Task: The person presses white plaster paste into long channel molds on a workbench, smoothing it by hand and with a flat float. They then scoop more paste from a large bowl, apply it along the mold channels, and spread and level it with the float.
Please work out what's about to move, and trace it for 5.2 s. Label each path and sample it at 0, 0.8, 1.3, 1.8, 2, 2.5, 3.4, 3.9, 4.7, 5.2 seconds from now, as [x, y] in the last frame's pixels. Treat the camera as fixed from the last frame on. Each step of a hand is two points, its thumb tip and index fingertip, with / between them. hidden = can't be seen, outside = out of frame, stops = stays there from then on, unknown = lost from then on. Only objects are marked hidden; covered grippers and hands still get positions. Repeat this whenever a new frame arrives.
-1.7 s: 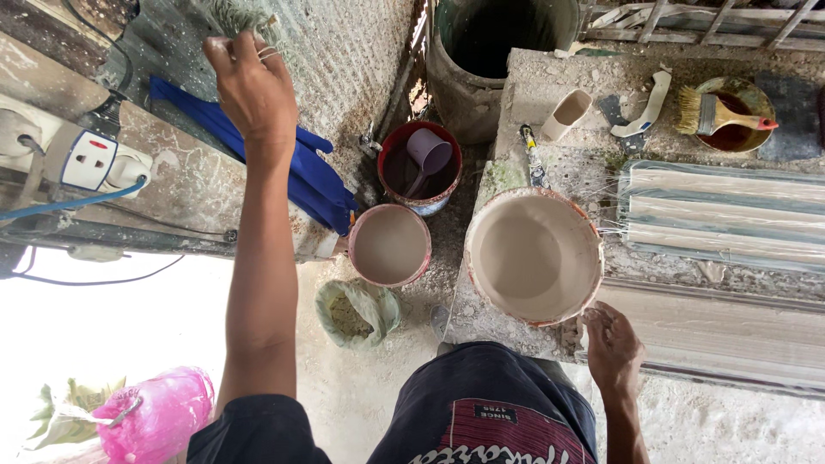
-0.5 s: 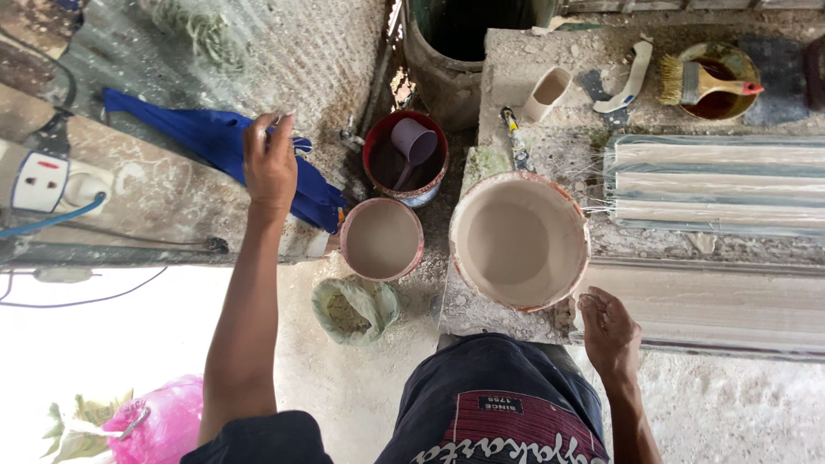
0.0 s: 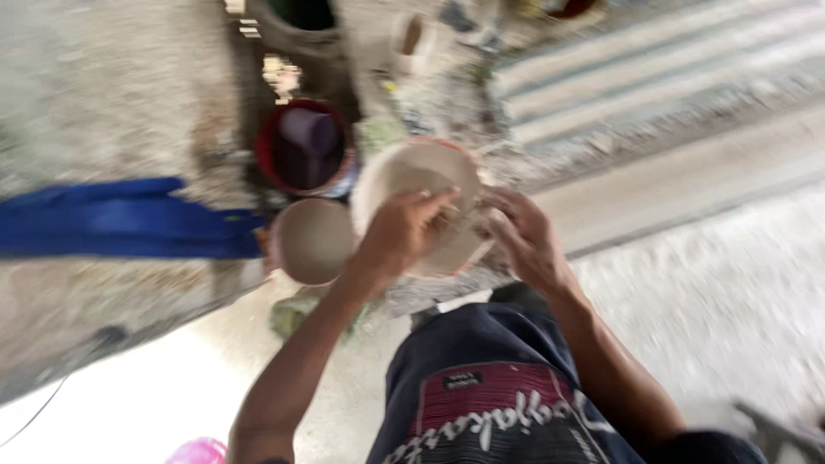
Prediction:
thin pale string loop: hidden [636, 153] [524, 136] [467, 99] [456, 110] [477, 91] [487, 86] [489, 77] stops
thin pale string loop: [462, 217] [558, 228] [558, 228] [558, 228] [558, 228] [558, 228] [558, 228] [558, 228] [555, 220] [550, 198]
left hand: [444, 221]/[454, 190] [533, 232]/[526, 215] [510, 146]/[509, 152] [462, 106]/[453, 107] [449, 119]/[439, 117] [459, 111]/[456, 102] [479, 99]/[455, 93] [509, 175]/[503, 168] [545, 223]/[540, 222] [559, 203]/[536, 197]
right hand: [498, 216]/[491, 200] [633, 145]/[624, 146] [534, 142]/[526, 146] [483, 115]/[468, 94] [469, 122]/[463, 109] [493, 93]/[507, 93] [520, 102]/[516, 89] [553, 199]/[555, 200] [570, 221]/[570, 223] [571, 196]/[573, 197]

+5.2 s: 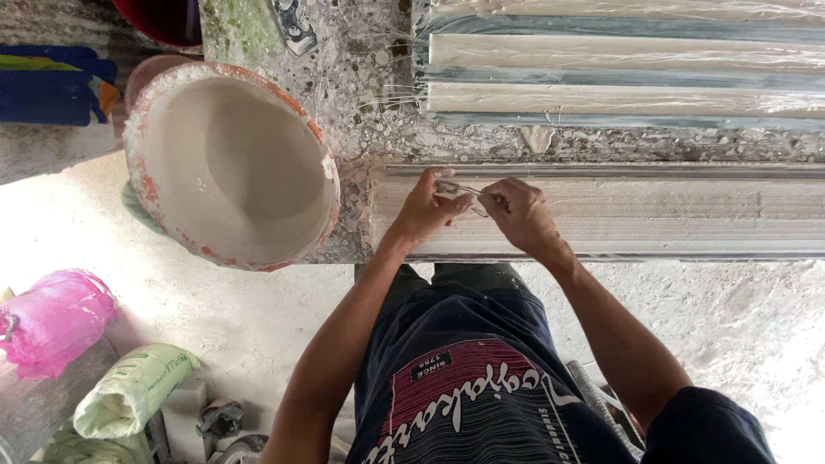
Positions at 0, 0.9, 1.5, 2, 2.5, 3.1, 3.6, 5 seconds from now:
thin pale string loop: [459, 192] [450, 109] [398, 53] [402, 42] [430, 47] [423, 49] [417, 54] [399, 57]
left hand: [467, 201]/[451, 178] [436, 114]/[439, 113] [378, 45]/[381, 42] [376, 54]/[376, 41] [425, 51]/[384, 45] [432, 57]/[386, 36] [424, 57]/[379, 36] [504, 179]/[505, 165]
right hand: [484, 197]/[487, 198] [464, 104]/[467, 99] [402, 43]/[406, 32] [419, 30]/[432, 38] [457, 47]/[467, 54] [560, 50]/[559, 55] [514, 78]/[527, 38] [525, 169]/[529, 170]

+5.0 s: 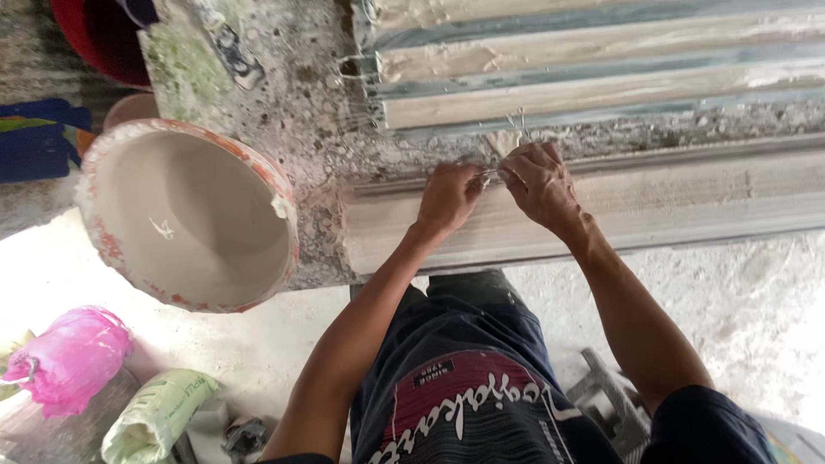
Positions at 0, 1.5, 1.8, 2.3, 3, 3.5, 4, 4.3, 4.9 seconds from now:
thin pale string loop: [490, 175] [388, 121] [385, 122] [377, 118] [358, 113] stops
left hand: [483, 181]/[483, 167] [382, 118]/[348, 118] [388, 123]/[350, 113] [394, 120]/[353, 111] [382, 136]/[330, 108] [401, 176]/[361, 145] [424, 214]/[378, 164] [438, 231]/[415, 200] outside
right hand: [502, 169]/[507, 169] [411, 117]/[423, 114] [420, 121]/[425, 116] [406, 164]/[412, 129] [520, 134]/[544, 101] [435, 175]/[448, 146] [496, 258]/[506, 253] [514, 241]/[518, 245] [671, 220]/[671, 206]

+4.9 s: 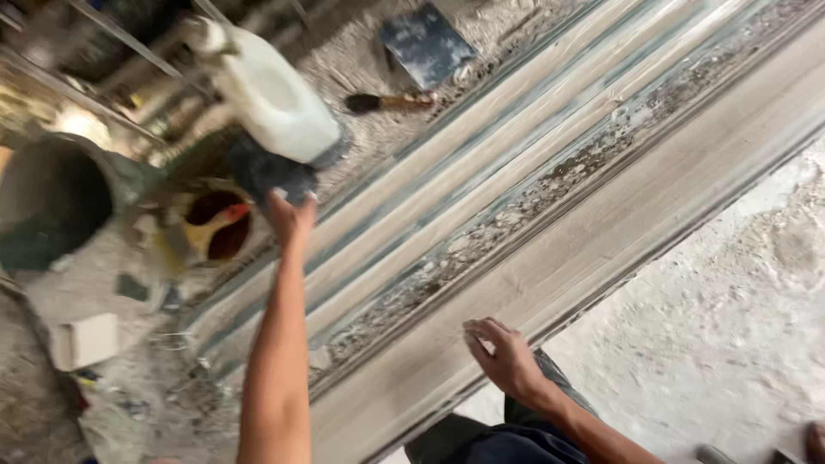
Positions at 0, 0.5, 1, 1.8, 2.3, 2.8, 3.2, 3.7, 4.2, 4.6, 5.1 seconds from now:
dark flat rectangular float: [268, 168] [257, 175] [262, 170] [245, 247] [225, 326] [186, 328] [197, 311] [270, 248] [422, 132] [544, 35] outside
left hand: [315, 183]/[279, 178] [310, 184]/[245, 183] [325, 174]/[256, 173] [291, 299]/[280, 282] [311, 325]/[270, 322] [260, 296]/[226, 304] [253, 289]/[228, 290] [317, 230]/[307, 225] [457, 124]/[434, 130] [577, 20]/[547, 39] outside
right hand: [468, 335]/[466, 322] [525, 317]/[524, 307] [508, 343]/[508, 331] [453, 302]/[466, 271] [256, 315]/[241, 311] [210, 301]/[195, 315] [236, 288]/[230, 283] [304, 223]/[301, 227] [453, 116]/[440, 119] [575, 19]/[551, 30] outside

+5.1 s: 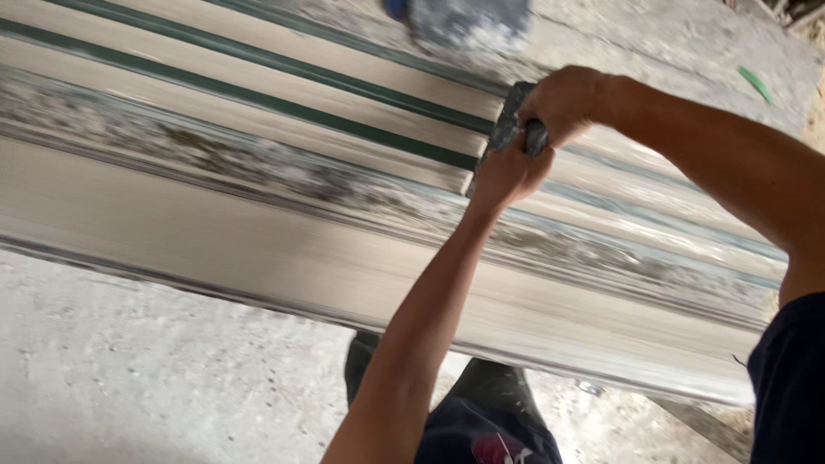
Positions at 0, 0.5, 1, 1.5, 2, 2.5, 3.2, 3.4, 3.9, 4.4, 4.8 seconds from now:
dark flat rectangular float: [513, 129] [692, 185] outside [713, 302] [692, 288] [542, 290] [75, 176] outside outside outside outside
left hand: [551, 147]/[529, 139] [714, 212]/[687, 193] outside [693, 326]/[718, 299] [671, 302]/[684, 279] [526, 320]/[539, 293] [82, 216]/[51, 175] outside outside outside outside
right hand: [548, 143]/[531, 134] [745, 201]/[725, 199] outside [719, 330]/[722, 297] [708, 312]/[703, 284] [554, 320]/[556, 283] [109, 192]/[69, 159] outside outside outside outside

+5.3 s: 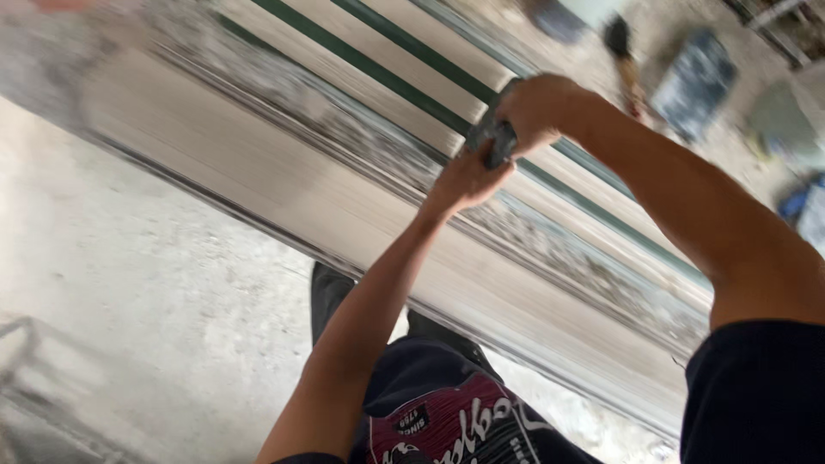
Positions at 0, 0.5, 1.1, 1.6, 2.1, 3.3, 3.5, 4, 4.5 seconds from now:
dark flat rectangular float: [496, 126] [639, 231] [779, 325] outside outside outside outside outside [599, 306]
left hand: [511, 168]/[491, 143] [659, 269]/[625, 232] [802, 361]/[761, 320] outside outside outside outside outside outside
right hand: [513, 163]/[511, 129] [662, 260]/[658, 240] [807, 353]/[798, 332] outside outside outside outside outside [622, 332]/[628, 318]

